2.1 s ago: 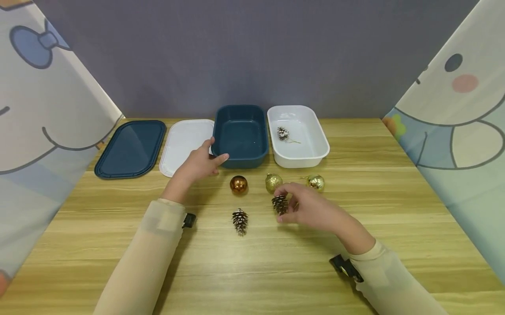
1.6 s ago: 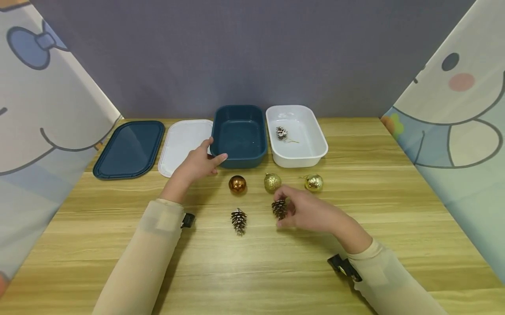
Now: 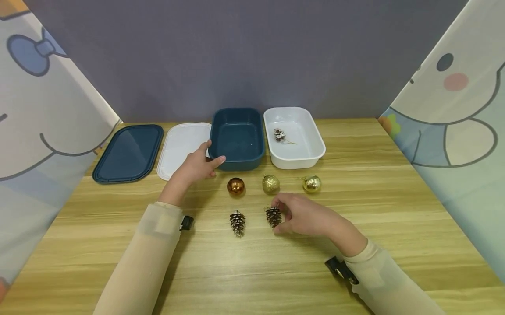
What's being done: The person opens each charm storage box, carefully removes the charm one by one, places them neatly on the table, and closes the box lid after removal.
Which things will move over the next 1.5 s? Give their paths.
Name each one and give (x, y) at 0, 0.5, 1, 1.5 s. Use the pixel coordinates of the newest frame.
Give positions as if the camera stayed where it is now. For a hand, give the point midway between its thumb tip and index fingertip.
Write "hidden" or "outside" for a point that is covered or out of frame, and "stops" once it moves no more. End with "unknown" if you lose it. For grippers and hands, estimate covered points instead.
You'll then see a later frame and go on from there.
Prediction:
right hand: (273, 225) (276, 213) (278, 175) (278, 133)

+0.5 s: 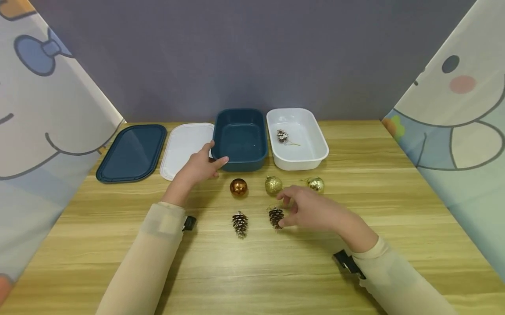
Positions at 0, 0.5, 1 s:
right hand: (278, 215) (281, 177) (281, 134)

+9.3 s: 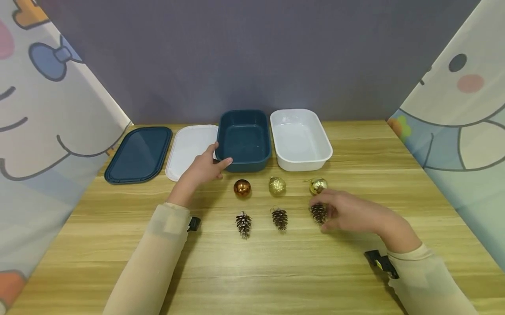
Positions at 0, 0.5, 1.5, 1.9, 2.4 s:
left hand: (221, 149) (221, 150) (221, 150) (222, 150) (217, 109)
right hand: (316, 222) (314, 223) (316, 222) (318, 201) (315, 103)

